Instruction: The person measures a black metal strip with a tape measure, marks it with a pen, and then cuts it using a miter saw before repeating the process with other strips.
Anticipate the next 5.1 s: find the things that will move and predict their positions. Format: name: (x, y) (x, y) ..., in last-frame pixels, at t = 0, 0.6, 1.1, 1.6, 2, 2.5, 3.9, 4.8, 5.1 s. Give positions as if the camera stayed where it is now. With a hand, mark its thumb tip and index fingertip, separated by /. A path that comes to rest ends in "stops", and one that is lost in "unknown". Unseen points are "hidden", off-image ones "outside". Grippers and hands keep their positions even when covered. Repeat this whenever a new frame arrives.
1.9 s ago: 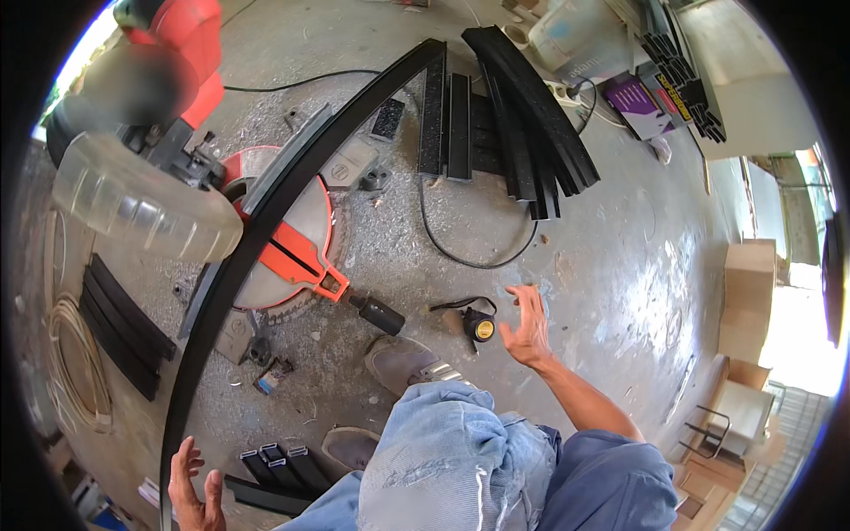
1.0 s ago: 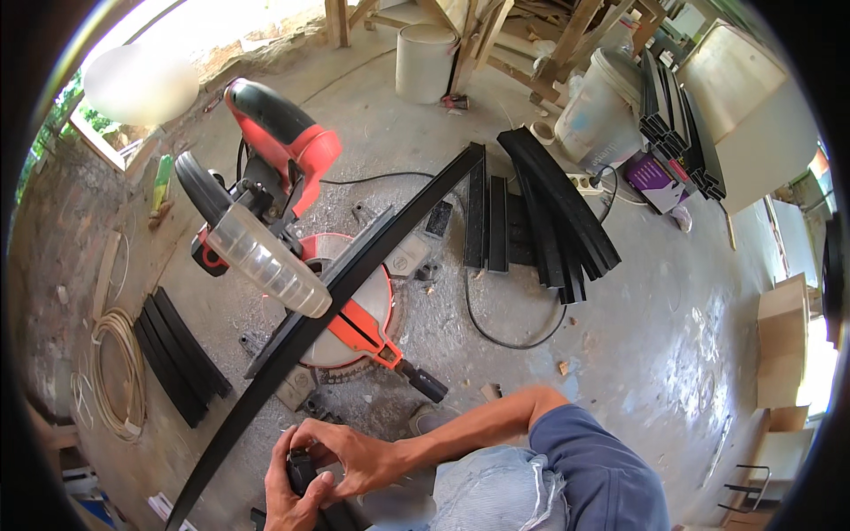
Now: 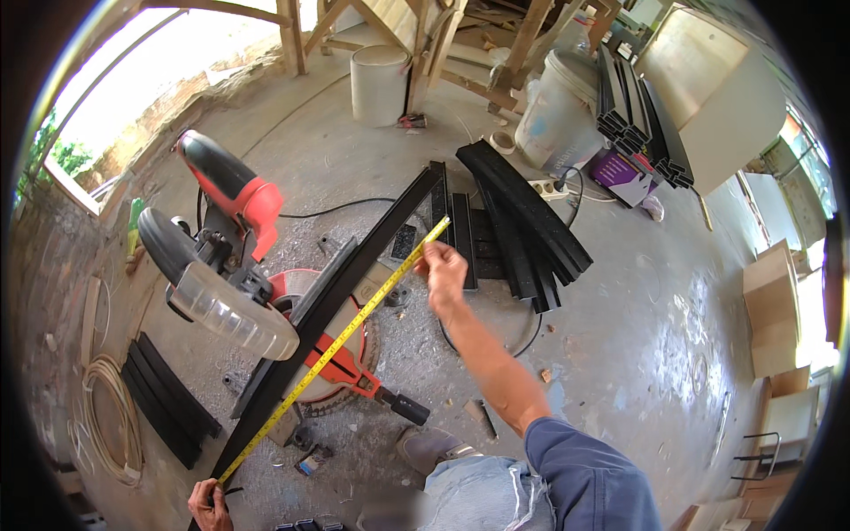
tape measure with yellow blade: (214, 494) (236, 499) (232, 507) (226, 499) (231, 502) (233, 500) (227, 497) stops
black pen: (487, 418) (487, 418) (487, 418) (487, 418) (487, 418) (488, 414) (353, 287) stops
left hand: (214, 486)/(214, 488) (236, 494)/(240, 499) stops
right hand: (427, 242)/(423, 245) (378, 276)/(377, 285) (387, 249)/(387, 257) (408, 250)/(406, 257) (492, 410)/(497, 402) (502, 434)/(512, 426) (350, 306)/(350, 306) stops

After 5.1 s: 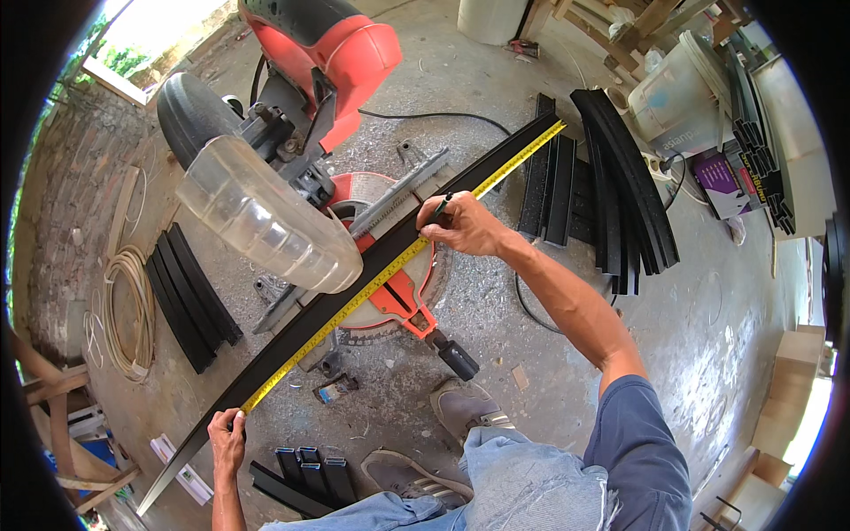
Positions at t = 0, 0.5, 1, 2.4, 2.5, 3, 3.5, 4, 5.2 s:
tape measure with yellow blade: (234, 421) (235, 421) (235, 421) (235, 419) (236, 420) (236, 421) (238, 427) (285, 441) (387, 404)
black pen: (438, 210) (438, 211) (438, 210) (437, 210) (437, 210) (437, 210) (531, 208) (522, 393) (506, 391)

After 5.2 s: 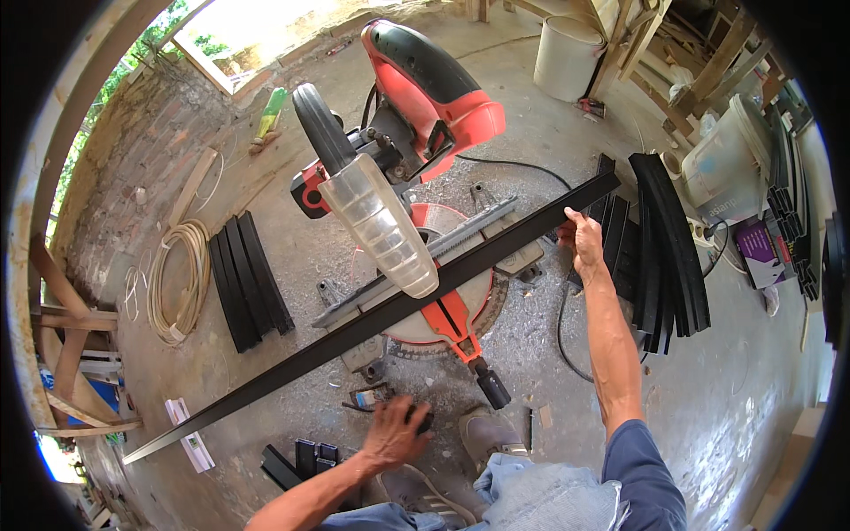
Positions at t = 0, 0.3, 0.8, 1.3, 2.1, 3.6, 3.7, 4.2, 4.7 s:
long black metal strip: (381, 316) (382, 316) (376, 309) (351, 322) (354, 320) (365, 311) (366, 311) (349, 323) (273, 363)
red and black miter saw: (372, 157) (372, 157) (372, 157) (372, 157) (372, 157) (372, 157) (372, 157) (380, 155) (426, 245)
left hand: (421, 434)/(422, 404) (322, 380)/(299, 335) (299, 382)/(294, 350) (277, 392)/(272, 362) (281, 389)/(276, 358) (403, 311)/(401, 291) (402, 311)/(400, 292) (401, 310)/(398, 288) (378, 324)/(371, 304)
right hand: (569, 208)/(564, 217) (571, 208)/(568, 217) (561, 200)/(560, 206) (524, 220)/(543, 207) (525, 220)/(543, 209) (522, 219)/(544, 215) (531, 216)/(562, 212) (370, 65)/(404, 64) (502, 276)/(522, 198)

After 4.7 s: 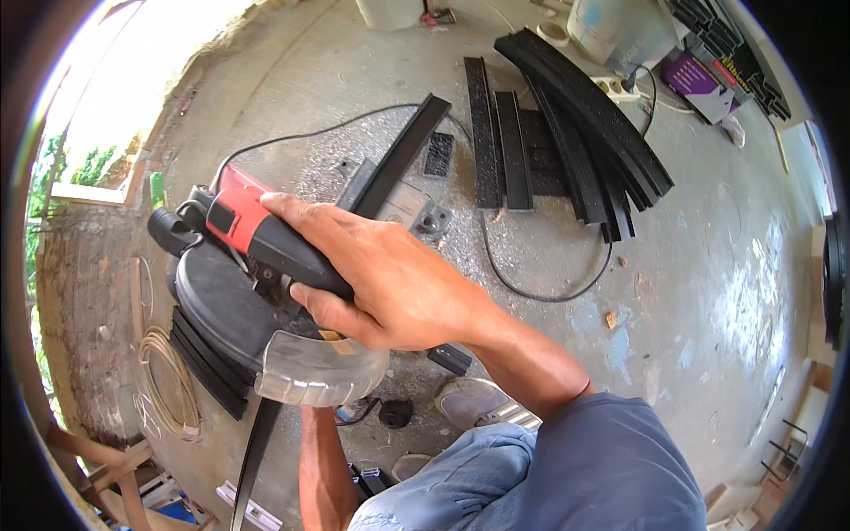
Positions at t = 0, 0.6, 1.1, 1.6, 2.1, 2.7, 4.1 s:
long black metal strip: (264, 418) (261, 439) (261, 440) (261, 440) (261, 441) (262, 438) (280, 382)
red and black miter saw: (259, 283) (269, 290) (269, 291) (269, 290) (269, 289) (277, 293) (261, 276)
left hand: (323, 341)/(305, 327) (314, 358)/(294, 345) (314, 357)/(294, 345) (318, 355)/(298, 343) (317, 356)/(297, 345) (318, 358)/(297, 347) (334, 329)/(313, 320)
right hand: (314, 286)/(293, 192) (328, 305)/(304, 208) (328, 307)/(303, 212) (328, 304)/(303, 210) (330, 305)/(304, 210) (338, 310)/(311, 222) (324, 279)/(317, 210)

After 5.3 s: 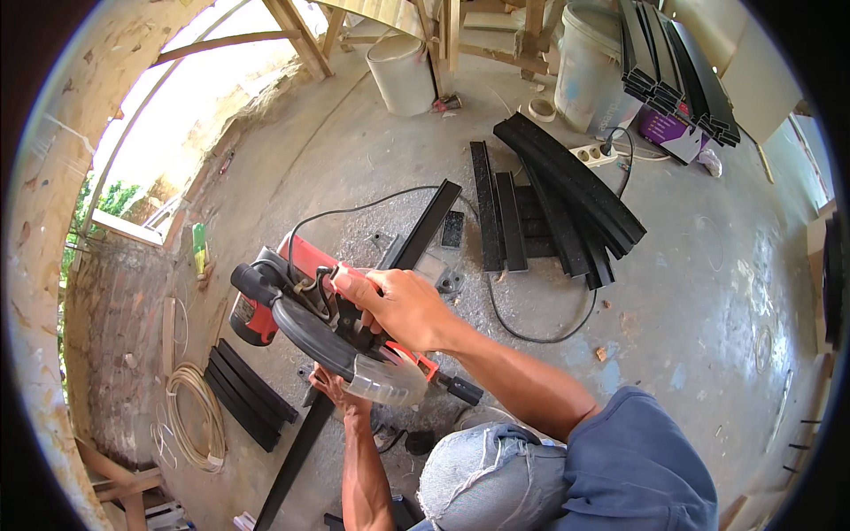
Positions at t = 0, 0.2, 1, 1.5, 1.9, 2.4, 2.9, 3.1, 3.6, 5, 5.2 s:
right hand: (338, 278)/(365, 307) (316, 266)/(356, 303) (295, 258)/(342, 296) (298, 262)/(343, 299) (297, 262)/(345, 302) (304, 262)/(346, 302) stops

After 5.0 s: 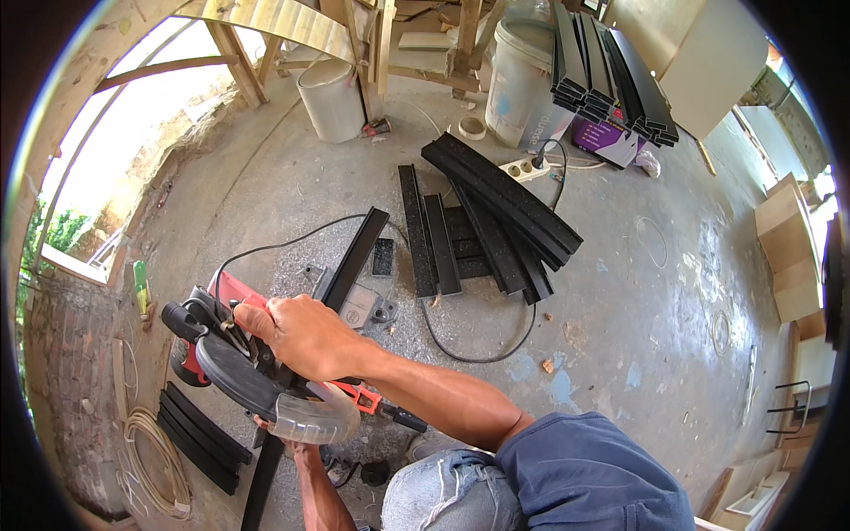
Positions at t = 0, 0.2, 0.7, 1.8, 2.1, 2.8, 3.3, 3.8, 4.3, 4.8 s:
right hand: (237, 307)/(283, 343) (235, 309)/(281, 344) (240, 308)/(285, 342) (243, 312)/(285, 342) (244, 314)/(285, 342) (248, 317)/(290, 343) (251, 318)/(291, 343) (257, 319)/(292, 340) (262, 322)/(295, 340) (266, 324)/(299, 341)

